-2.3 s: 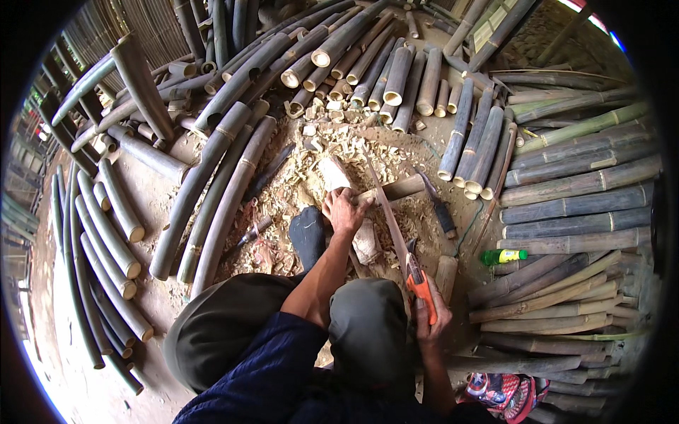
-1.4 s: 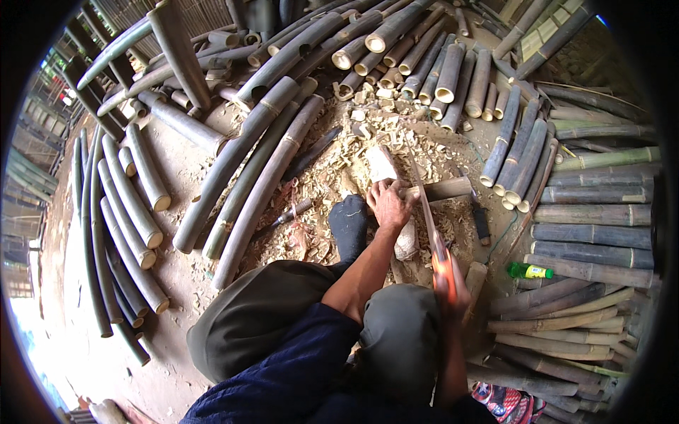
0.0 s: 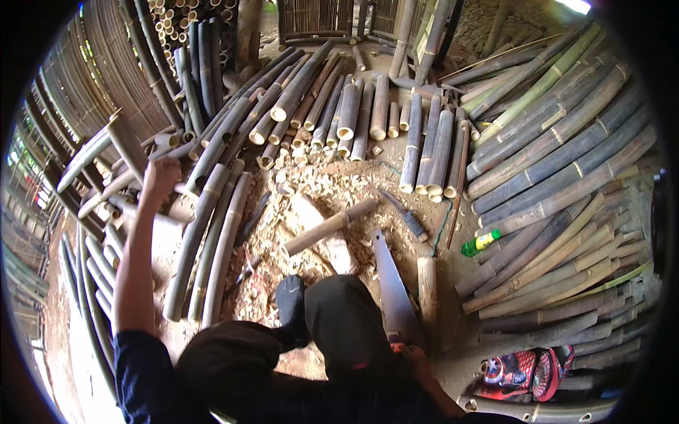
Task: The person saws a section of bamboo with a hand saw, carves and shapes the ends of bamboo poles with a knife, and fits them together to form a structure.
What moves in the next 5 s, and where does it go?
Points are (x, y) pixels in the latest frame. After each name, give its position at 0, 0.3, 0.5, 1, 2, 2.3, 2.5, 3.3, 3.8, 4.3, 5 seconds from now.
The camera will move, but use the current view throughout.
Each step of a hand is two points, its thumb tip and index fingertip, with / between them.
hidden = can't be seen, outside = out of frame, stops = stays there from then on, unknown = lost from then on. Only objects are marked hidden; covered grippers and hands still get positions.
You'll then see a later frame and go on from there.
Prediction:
hand saw with orange handle: (394, 297) (386, 245) stops
slim tan bamboo section: (331, 226) (331, 226) (335, 219) (344, 225) (386, 146) stops
short brown bamboo tube: (189, 186) (189, 186) (189, 186) (189, 186) (189, 186) (189, 186) (174, 174) (177, 226) (188, 238) (188, 239) (193, 245)
left hand: (176, 167)/(177, 167) (276, 266)/(276, 264) (317, 286)/(311, 285) (315, 286)/(308, 280) (181, 179)/(180, 185) (194, 179)/(198, 184) (190, 177)/(188, 182) (180, 234)/(173, 229) (188, 246)/(182, 237) (186, 247)/(181, 238) (193, 254)/(186, 243)
right hand: (396, 360)/(401, 343) (376, 263)/(384, 245) (348, 234)/(356, 220) (349, 223)/(352, 216) (329, 243)/(336, 210) (331, 243)/(335, 210) (331, 242)/(335, 210) (329, 237)/(334, 207) (334, 235)/(340, 206) stops

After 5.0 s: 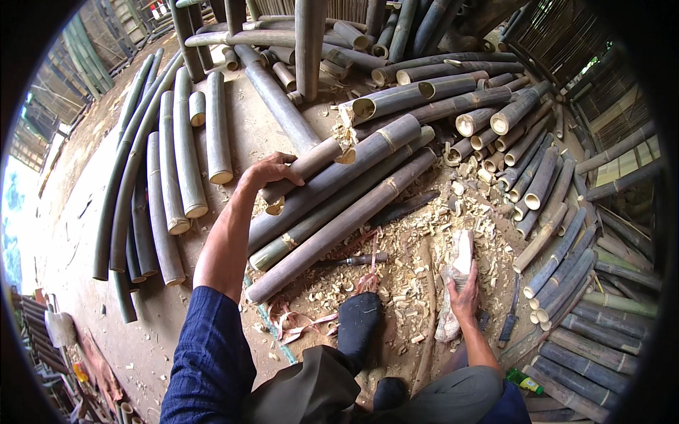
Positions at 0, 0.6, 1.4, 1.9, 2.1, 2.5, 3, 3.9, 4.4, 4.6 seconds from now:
hand saw with orange handle: (483, 321) (483, 321) (483, 321) (483, 321) (483, 321) (441, 361) (434, 366) (467, 406) stops
short brown bamboo tube: (302, 169) (302, 167) (325, 176) (408, 233) (400, 230) (400, 230) (400, 230) (399, 233) (397, 229) (394, 248)
pale wooden block: (456, 284) (455, 284) (459, 280) (437, 319) (435, 334) stops
knife with black wrapped handle: (511, 316) (511, 316) (511, 316) (511, 316) (511, 316) (511, 316) (511, 316) (511, 316) (503, 320) (510, 338)
left hand: (299, 185)/(295, 160) (297, 184)/(293, 161) (339, 203)/(331, 182) (406, 248)/(399, 222) (381, 293)/(379, 269) (354, 278)/(358, 261) (361, 291)/(361, 275) (378, 261)/(384, 235) (411, 231)/(409, 220) (403, 236)/(400, 231)
right hand: (451, 281)/(477, 260) (451, 280)/(476, 260) (446, 282)/(476, 260) (422, 330)/(430, 288) (456, 333)/(474, 316) (439, 375)/(446, 376) (428, 383)/(433, 380) (495, 365)/(503, 360) (505, 324)/(504, 326) (514, 340)/(505, 338)

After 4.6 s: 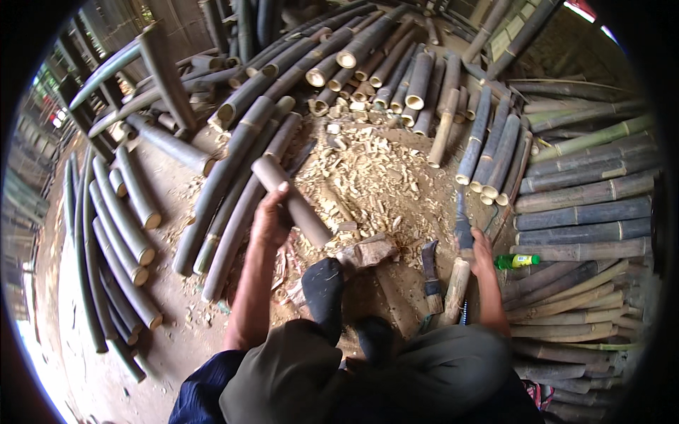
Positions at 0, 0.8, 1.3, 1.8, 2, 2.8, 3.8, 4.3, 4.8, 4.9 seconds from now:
short brown bamboo tube: (292, 201) (326, 237) (330, 239) (330, 239) (338, 239) (338, 240) (336, 245) stops
knife with black wrapped handle: (463, 226) (411, 256) (379, 256) (385, 252) (382, 260) (379, 261) (396, 259) (383, 269) (380, 265) (382, 257)
left hand: (283, 185)/(287, 185) (312, 216)/(304, 216) (319, 222)/(310, 218) (324, 227)/(316, 219) (335, 229)/(327, 217) (335, 223)/(326, 218) (336, 245)/(327, 225) (333, 231)/(321, 224) (340, 244)/(329, 227) (335, 245)/(325, 228)
right hand: (473, 226)/(463, 229) (407, 283)/(418, 269) (372, 278)/(385, 271) stops

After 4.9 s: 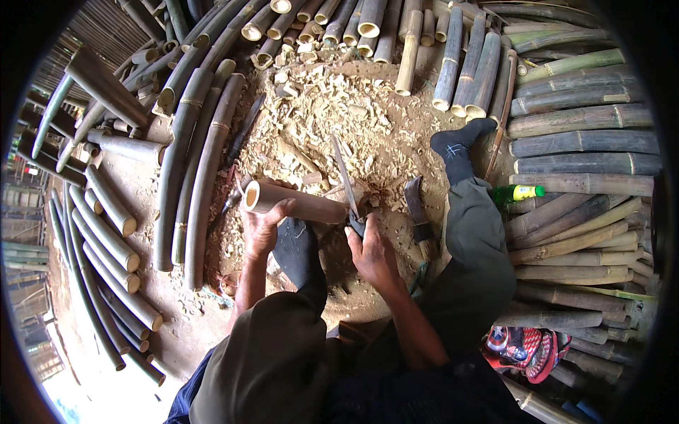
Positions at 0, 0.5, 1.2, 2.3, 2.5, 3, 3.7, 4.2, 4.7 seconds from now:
short brown bamboo tube: (296, 204) (296, 210) (293, 197) (300, 196) (293, 200) (296, 199) (299, 194) (304, 195) (311, 199)
knife with black wrapped handle: (352, 207) (358, 204) (350, 203) (353, 212) (361, 199) (366, 207) (366, 193) (370, 204) (354, 210)
left hand: (291, 203)/(280, 185) (292, 216)/(282, 193) (280, 184)/(270, 180) (287, 177)/(281, 166) (279, 195)/(271, 179) (279, 183)/(270, 177) (285, 182)/(268, 171) (298, 184)/(277, 172) (301, 200)/(286, 180)

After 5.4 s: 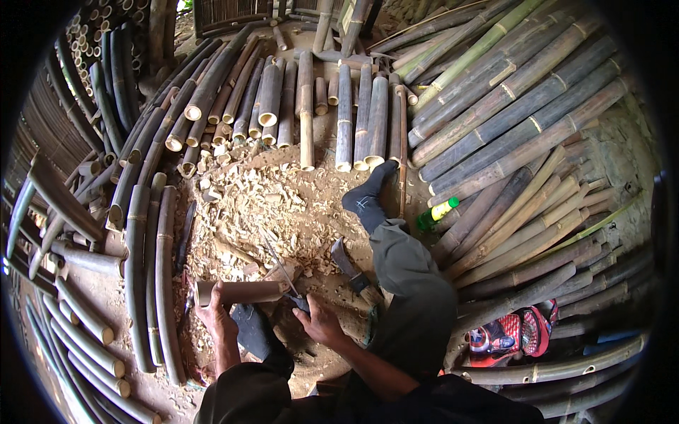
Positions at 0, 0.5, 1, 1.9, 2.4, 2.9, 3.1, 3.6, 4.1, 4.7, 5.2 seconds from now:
short brown bamboo tube: (242, 293) (238, 289) (240, 288) (238, 297) (237, 298) (224, 296) (220, 291) (222, 276) (234, 283) stops
knife with black wrapped handle: (293, 289) (286, 295) (293, 296) (288, 285) (287, 275) (299, 279) (296, 285) (295, 287) (293, 283) (279, 279) (290, 281)
left hand: (217, 287)/(207, 280) (214, 283)/(200, 272) (215, 281)/(201, 272) (228, 296)/(218, 284) (224, 306)/(211, 290) (198, 299)/(198, 294) (201, 323)/(217, 315) (217, 273)/(213, 265) (208, 269)/(205, 273) (216, 277)/(211, 272) (219, 281)/(216, 274)
right hand: (293, 313)/(309, 296) (289, 313)/(299, 294) (290, 308)/(300, 291) (293, 303)/(306, 286) (292, 304)/(302, 288) (298, 303)/(302, 306) (306, 301)/(298, 313) (301, 309)/(301, 313) (300, 306)/(312, 294) (289, 306)/(299, 292) (291, 304)/(302, 289)

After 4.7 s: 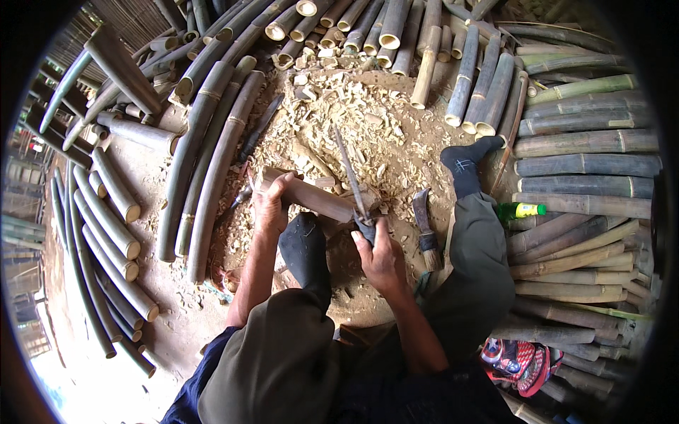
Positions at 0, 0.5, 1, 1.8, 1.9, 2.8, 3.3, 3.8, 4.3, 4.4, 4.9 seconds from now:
short brown bamboo tube: (306, 195) (308, 196) (315, 194) (313, 196) (300, 198) (307, 200) (306, 198) (309, 193) (313, 196) (319, 199) (301, 198)
knife with black wrapped handle: (359, 204) (369, 210) (364, 215) (362, 215) (358, 205) (366, 202) (376, 199) (386, 205) (365, 214) (368, 220) (360, 207)
left hand: (288, 177)/(282, 170) (291, 183)/(288, 174) (299, 173)/(289, 166) (295, 183)/(289, 172) (281, 179)/(276, 174) (289, 194)/(283, 181) (282, 180)/(270, 175) (299, 175)/(272, 168) (302, 183)/(294, 172) (305, 185)/(297, 173) (288, 188)/(278, 176)
right hand: (358, 237)/(373, 226) (360, 236)/(377, 224) (363, 233)/(381, 221) (363, 235)/(379, 224) (360, 232)/(376, 223) (360, 236)/(376, 222) (361, 233)/(382, 216) (362, 231)/(382, 220) (363, 236)/(380, 225) stops

